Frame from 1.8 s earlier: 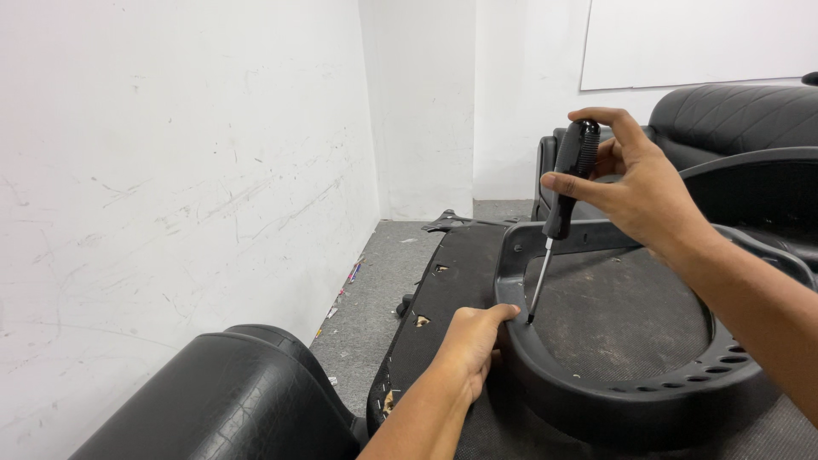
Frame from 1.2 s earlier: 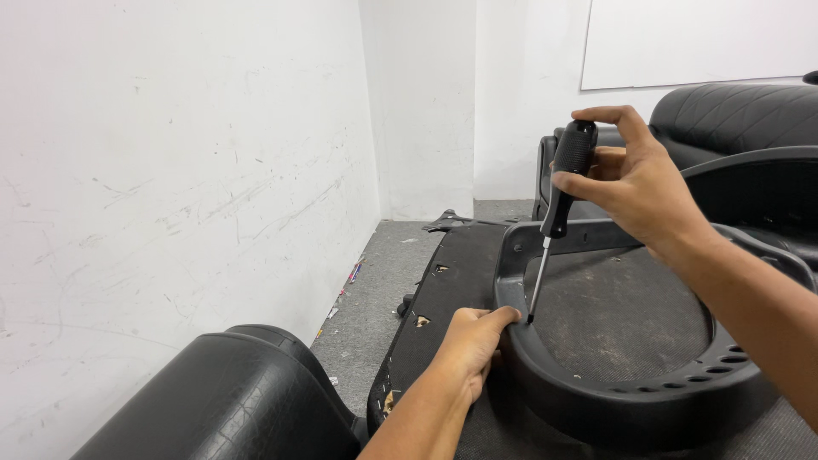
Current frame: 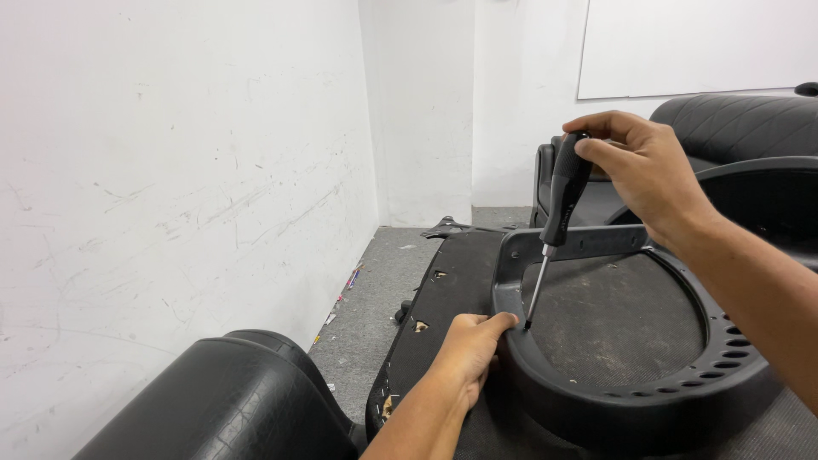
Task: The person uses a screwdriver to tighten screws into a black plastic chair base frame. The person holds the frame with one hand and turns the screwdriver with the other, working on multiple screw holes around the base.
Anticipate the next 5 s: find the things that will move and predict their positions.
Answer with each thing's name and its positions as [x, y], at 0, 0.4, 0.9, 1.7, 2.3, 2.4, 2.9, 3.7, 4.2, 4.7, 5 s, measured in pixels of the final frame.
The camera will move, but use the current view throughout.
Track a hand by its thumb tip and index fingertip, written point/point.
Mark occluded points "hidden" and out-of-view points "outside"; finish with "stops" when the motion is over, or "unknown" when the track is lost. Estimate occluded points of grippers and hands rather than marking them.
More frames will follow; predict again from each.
right hand: [581, 146]/[568, 136] [575, 150]/[580, 122] [575, 157]/[582, 136] [583, 148]/[569, 129] [576, 157]/[574, 127] [561, 154]/[572, 125] [580, 142]/[573, 130] [580, 139]/[580, 132] [578, 135]/[579, 128] [563, 155]/[574, 133] [584, 143]/[576, 126]

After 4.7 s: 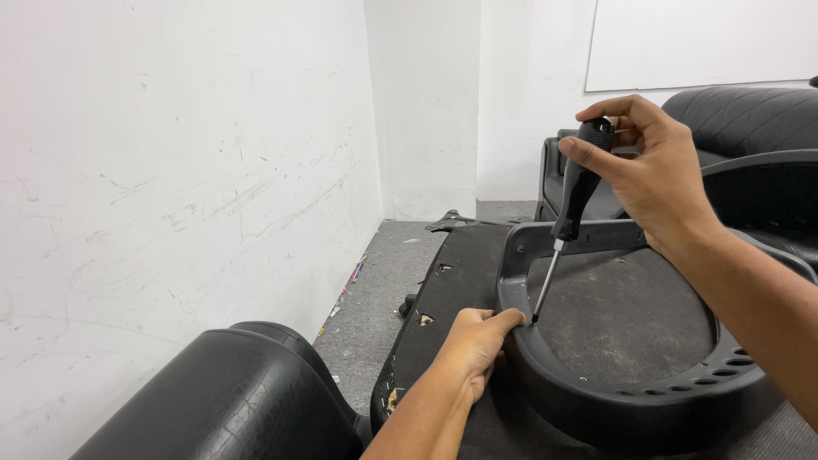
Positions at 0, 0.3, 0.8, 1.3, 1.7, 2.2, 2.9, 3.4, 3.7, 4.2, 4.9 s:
black-handled screwdriver: [571, 212] [569, 212] [566, 210] [564, 211] [564, 212] [564, 211] [563, 212] [553, 213] [559, 213] stops
right hand: [569, 149]/[580, 126] [590, 136]/[583, 118] [587, 147]/[587, 113] [568, 163]/[590, 114] [556, 187]/[587, 119] [560, 192]/[591, 116] [565, 191]/[581, 114] [544, 201]/[580, 104] [545, 196]/[573, 108] [550, 206]/[577, 105] [553, 202]/[578, 109]

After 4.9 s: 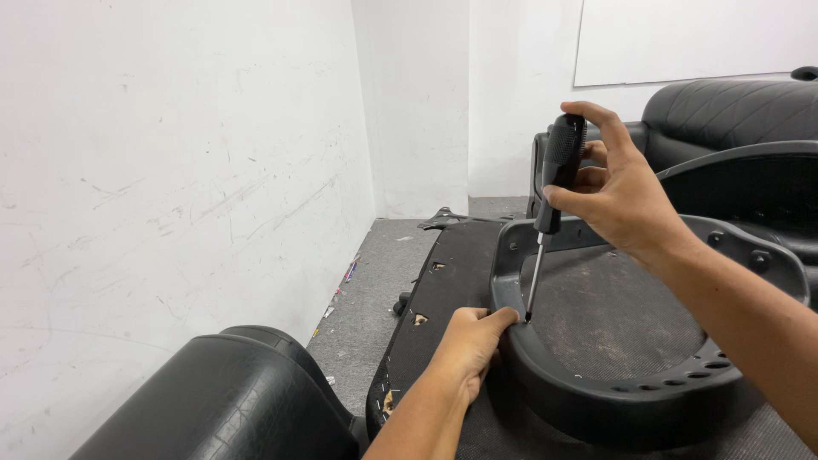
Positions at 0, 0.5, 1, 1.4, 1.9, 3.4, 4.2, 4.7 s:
right hand: [543, 198]/[566, 105] [555, 181]/[578, 107] [551, 165]/[573, 120] [554, 156]/[570, 118] [582, 145]/[583, 111] [548, 164]/[574, 113] [560, 161]/[577, 109] [553, 170]/[583, 116]

